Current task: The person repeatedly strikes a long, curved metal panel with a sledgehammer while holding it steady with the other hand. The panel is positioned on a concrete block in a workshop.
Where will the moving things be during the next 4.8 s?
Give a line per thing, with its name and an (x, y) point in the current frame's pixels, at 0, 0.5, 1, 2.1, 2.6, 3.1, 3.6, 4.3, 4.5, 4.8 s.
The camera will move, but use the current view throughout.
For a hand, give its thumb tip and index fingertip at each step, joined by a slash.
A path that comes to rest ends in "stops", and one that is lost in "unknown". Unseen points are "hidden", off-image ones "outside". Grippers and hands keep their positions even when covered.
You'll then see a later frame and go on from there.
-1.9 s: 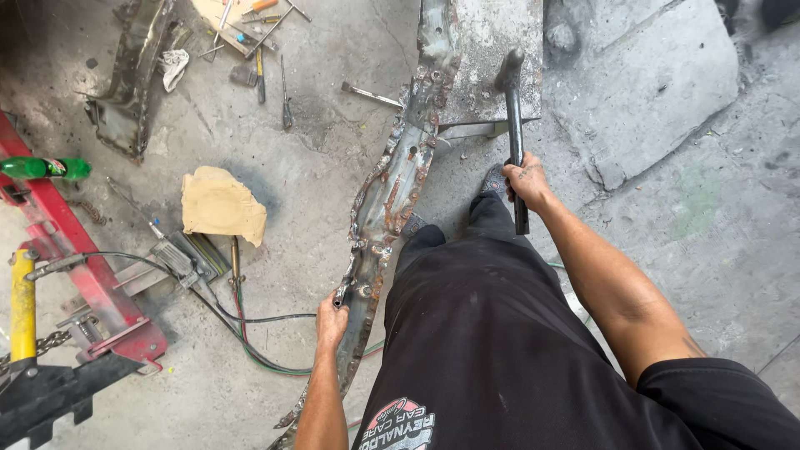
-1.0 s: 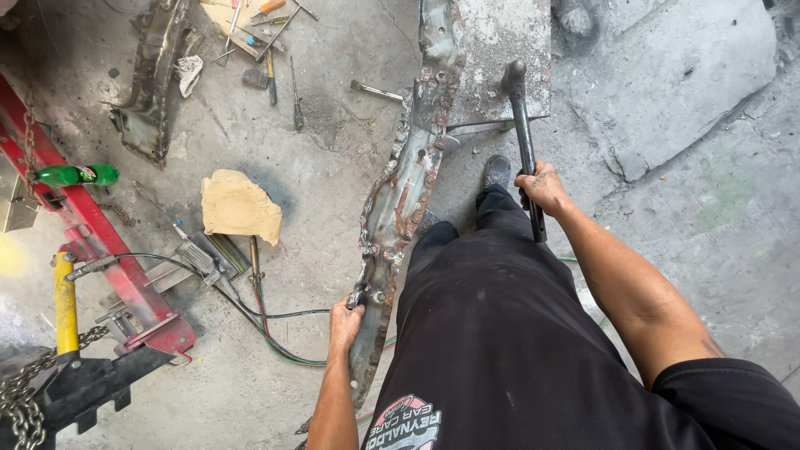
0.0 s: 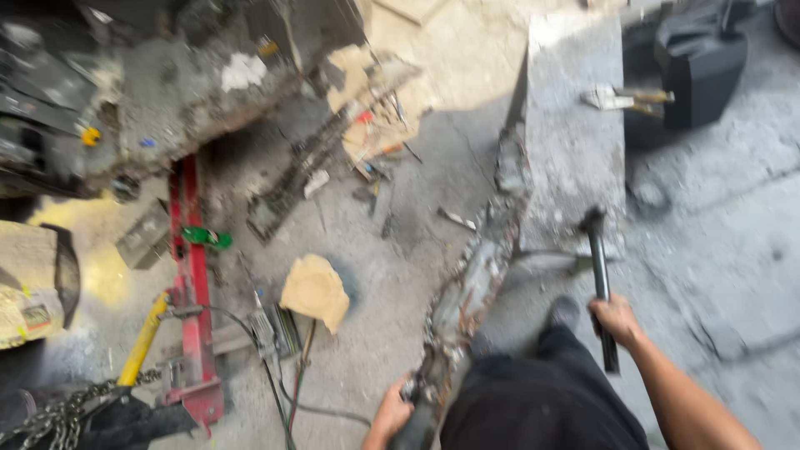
long curved rusty metal panel: (460, 306) (451, 318) (445, 336) (454, 337) (455, 338) (469, 344) (483, 358) (498, 356) stops
sledgehammer with dark metal handle: (600, 278) (598, 275) (566, 234) (565, 223) (566, 221) (595, 238) (577, 240) (583, 231) (578, 240) (588, 233)
left hand: (412, 399)/(415, 369) (398, 417)/(407, 395) (393, 434)/(400, 415) (396, 435)/(403, 417) (395, 435)/(403, 416) (421, 445)/(426, 427) outside outside stops
right hand: (585, 297)/(588, 301) (592, 306)/(598, 307) (575, 257)/(574, 253) (576, 252)/(574, 245) (571, 250)/(575, 243) (593, 277)/(597, 274) (592, 276)/(599, 273) (604, 265)/(604, 261) (610, 272)/(600, 263) (619, 269)/(611, 264)

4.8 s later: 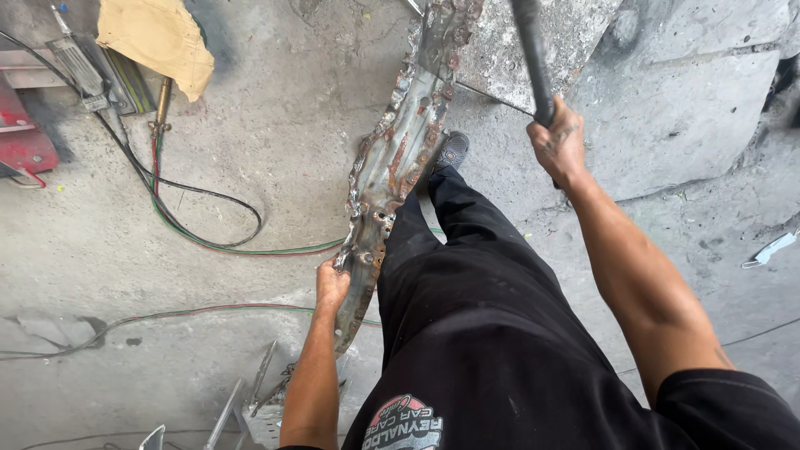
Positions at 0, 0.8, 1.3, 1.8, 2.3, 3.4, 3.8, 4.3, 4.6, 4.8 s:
long curved rusty metal panel: (385, 172) (388, 168) (388, 162) (379, 149) (380, 147) (378, 139) (377, 141) (386, 140) stops
sledgehammer with dark metal handle: (536, 65) (517, 86) (518, 96) (551, 81) (511, 103) (521, 95) (505, 95) (509, 98) (540, 91) (502, 105)
left hand: (343, 272)/(346, 256) (345, 262)/(347, 255) (344, 259)/(348, 246) (322, 245)/(324, 230) (316, 236)/(321, 218) (315, 240)/(319, 219) (316, 239)/(322, 224) (323, 237)/(328, 219) stops
right hand: (543, 125)/(538, 115) (524, 147)/(528, 139) (521, 159)/(529, 155) (554, 154)/(554, 140) (538, 156)/(538, 151) (531, 160)/(531, 143) (518, 151)/(523, 145) (529, 151)/(529, 148) (539, 152)/(540, 147) (524, 151)/(521, 146)

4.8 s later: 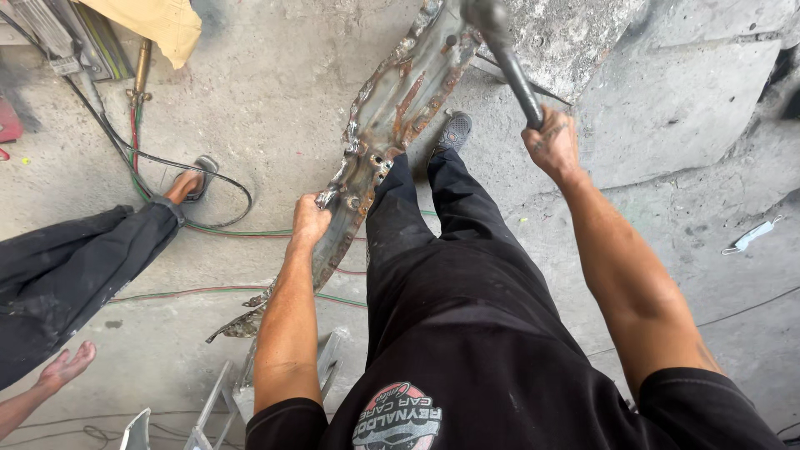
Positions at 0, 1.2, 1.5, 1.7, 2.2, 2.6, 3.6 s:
long curved rusty metal panel: (388, 119) (386, 121) (387, 110) (386, 101) (367, 84) (375, 47) outside
sledgehammer with dark metal handle: (515, 77) (521, 117) (527, 116) (521, 117) (512, 111) (525, 117) outside
left hand: (323, 211)/(331, 197) (318, 212)/(322, 193) (322, 205)/(326, 190) (316, 200)/(321, 184) (302, 203)/(305, 194) (300, 173)/(304, 164) outside
right hand: (535, 127)/(531, 122) (522, 165)/(526, 163) (520, 169)/(524, 166) (514, 164)/(518, 163) (504, 154)/(506, 148) (511, 149)/(512, 147) (526, 53)/(534, 41)

